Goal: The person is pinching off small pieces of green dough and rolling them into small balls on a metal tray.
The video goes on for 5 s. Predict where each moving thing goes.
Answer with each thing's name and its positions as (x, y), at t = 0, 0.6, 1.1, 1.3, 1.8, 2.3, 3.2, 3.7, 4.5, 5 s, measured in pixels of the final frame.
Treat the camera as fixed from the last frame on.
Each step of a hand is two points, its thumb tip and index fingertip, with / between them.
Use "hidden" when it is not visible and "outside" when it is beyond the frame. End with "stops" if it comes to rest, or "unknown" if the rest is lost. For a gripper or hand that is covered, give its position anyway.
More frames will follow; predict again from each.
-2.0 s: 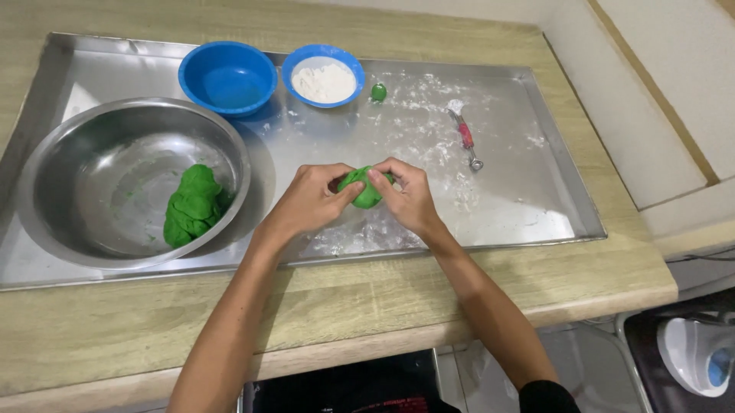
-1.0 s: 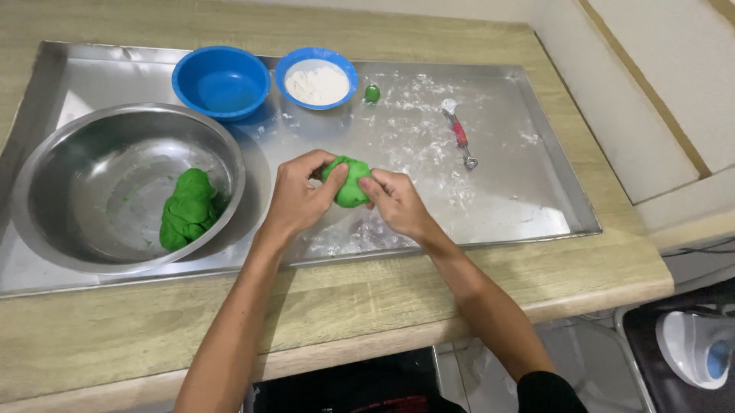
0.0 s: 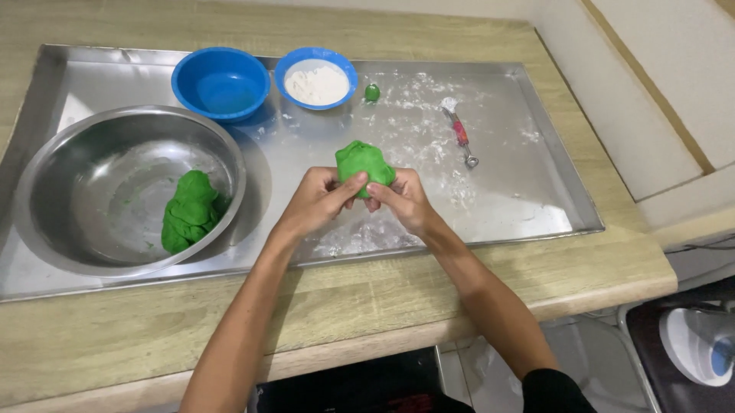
green dough lump: (364, 168) (366, 168) (350, 178) (355, 173) (365, 194) (368, 199) (359, 193) (348, 194) (351, 183) (382, 193)
left hand: (367, 174)/(352, 206) (369, 175)/(345, 204) (343, 163)/(335, 197) (352, 163)/(353, 191) (372, 198)/(361, 205) (365, 188)/(355, 213) (350, 164)/(347, 201) (325, 144)/(333, 194) (329, 140)/(330, 169) (339, 150)/(350, 144)
right hand: (364, 185)/(368, 203) (365, 188)/(370, 205) (371, 177)/(374, 201) (376, 171)/(375, 199) (372, 174)/(376, 195) (382, 169)/(384, 206) (371, 177)/(371, 207) (395, 151)/(364, 169) (379, 156)/(346, 169) (407, 136)/(385, 180)

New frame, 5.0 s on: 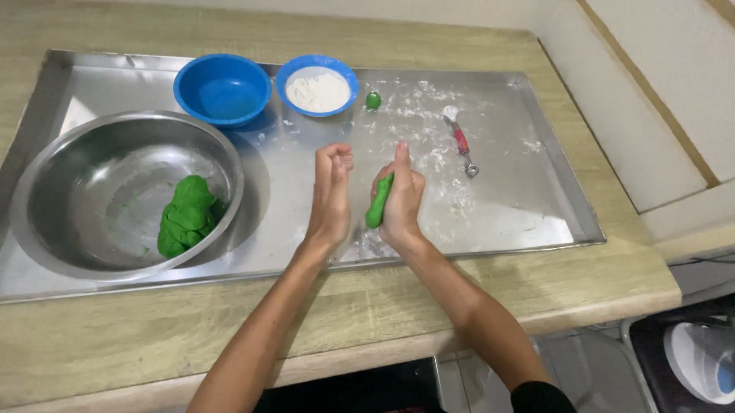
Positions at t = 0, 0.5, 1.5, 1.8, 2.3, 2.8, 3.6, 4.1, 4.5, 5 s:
green dough lump: (380, 200) (383, 186) (379, 203) (380, 195) (366, 199) (362, 207) (336, 162) (346, 171) (353, 182) (352, 183)
left hand: (336, 156)/(349, 150) (361, 169)/(369, 189) (372, 174)/(361, 204) (383, 208)/(364, 215) (359, 210)/(339, 213) (366, 217)/(349, 231) (338, 167)/(331, 151) (339, 160)/(333, 145) (346, 199)/(358, 159) (346, 196)/(340, 180)
right hand: (407, 143)/(384, 186) (420, 141)/(385, 177) (402, 137)/(394, 184) (411, 136)/(392, 176) (368, 176)/(374, 178) (365, 162)/(374, 197) (356, 174)/(365, 149) (339, 193)/(354, 150) (350, 199)/(354, 160) (356, 200)/(354, 171)

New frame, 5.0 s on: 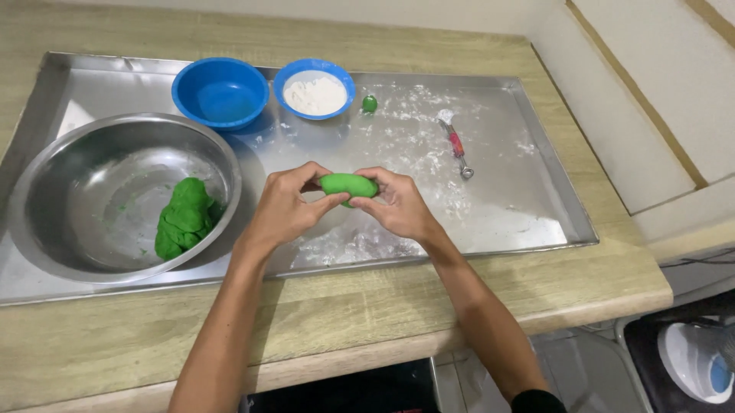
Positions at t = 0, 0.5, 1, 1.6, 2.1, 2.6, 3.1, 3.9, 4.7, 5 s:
green dough lump: (348, 186) (345, 186) (351, 172) (347, 170) (341, 174) (313, 182) (320, 187) (309, 179) (308, 171) (304, 172)
left hand: (342, 199)/(336, 184) (337, 189)/(338, 170) (337, 162)/(331, 154) (334, 167)/(350, 205) (352, 179)/(333, 145) (342, 187)/(327, 178) (326, 187)/(318, 198) (319, 184)/(320, 165) (313, 178)/(304, 148) (330, 183)/(308, 169)
right hand: (352, 203)/(349, 175) (351, 198)/(350, 168) (364, 170)/(373, 153) (348, 195)/(359, 158) (342, 190)/(362, 152) (375, 170)/(379, 168) (372, 171)/(372, 173) (368, 180)/(363, 183) (355, 199)/(352, 196) (356, 200)/(352, 197)

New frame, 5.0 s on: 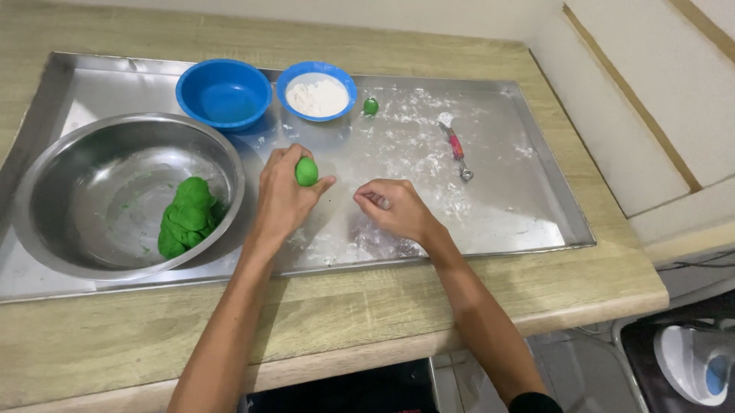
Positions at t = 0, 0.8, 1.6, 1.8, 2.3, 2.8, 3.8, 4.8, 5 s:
green dough lump: (307, 172) (312, 181) (312, 180) (315, 182) (319, 188) (325, 193) (338, 200) (337, 210) (332, 215)
left hand: (333, 183)/(311, 169) (335, 175)/(332, 161) (309, 181)/(305, 191) (314, 173)/(307, 190) (327, 172)/(311, 198) (333, 188)/(310, 203) (337, 203)/(327, 202) (328, 217)/(338, 208) (323, 225)/(338, 225)
right hand: (358, 200)/(354, 197) (357, 202)/(355, 199) (356, 201)/(354, 199) (358, 199)/(355, 198) (355, 201)/(354, 201) (352, 198)/(351, 192) (337, 210)/(336, 193) (337, 214)/(331, 203) (337, 218)/(330, 211)

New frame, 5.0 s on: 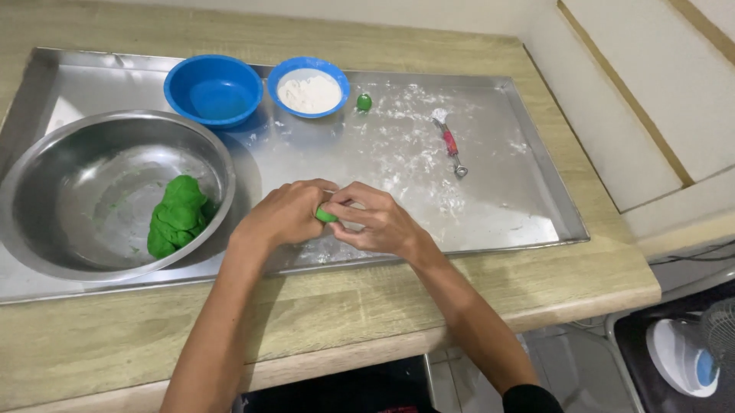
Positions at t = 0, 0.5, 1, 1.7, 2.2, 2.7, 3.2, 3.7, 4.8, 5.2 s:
green dough lump: (325, 215) (337, 189) (337, 207) (343, 194) (334, 211) (314, 215) (291, 207) (266, 198) stops
small green dough piece: hidden hidden hidden hidden hidden (367, 204) (360, 185) (361, 180) (354, 178) (343, 177)
left hand: (316, 225)/(332, 225) (321, 195)/(318, 156) (318, 221)/(313, 225) (324, 203)/(332, 140) (332, 230)/(335, 181) (338, 234)/(340, 216) (292, 189)/(293, 172) (336, 186)/(333, 170) (323, 154)/(342, 172) (339, 179)/(333, 166)
right hand: (331, 217)/(322, 211) (335, 200)/(333, 180) (327, 213)/(323, 202) (335, 203)/(330, 181) (330, 212)/(325, 209) (356, 204)/(349, 201) (362, 175)/(356, 172) (361, 174)/(355, 152) (361, 169)/(356, 169) (358, 176)/(347, 173)

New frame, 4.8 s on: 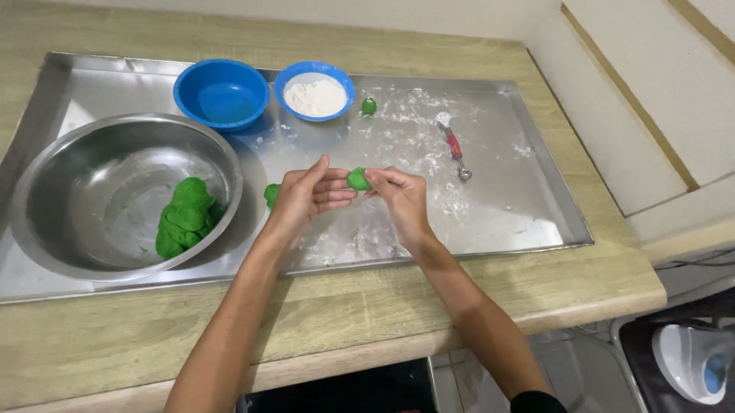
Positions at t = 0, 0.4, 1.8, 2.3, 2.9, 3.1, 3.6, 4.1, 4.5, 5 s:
small green dough piece: (359, 179) (349, 177) (353, 184) (349, 189) (345, 190) (351, 194) (358, 203) (359, 194) (355, 184) (367, 199)
left hand: (329, 154)/(348, 173) (345, 180)/(339, 166) (352, 182)/(352, 174) (355, 194)/(350, 175) (343, 191)/(336, 208) (349, 195)/(342, 212) (358, 187)/(351, 220) (349, 180)/(344, 214) (349, 187)/(344, 211) (367, 210)/(354, 227)
right hand: (366, 170)/(362, 170) (363, 177)/(352, 173) (362, 178)/(356, 172) (356, 182)/(353, 176) (383, 168)/(358, 188) (372, 176)/(352, 210) (365, 181)/(363, 215) (358, 189)/(360, 213) (362, 181)/(355, 203) (362, 181)/(366, 209)

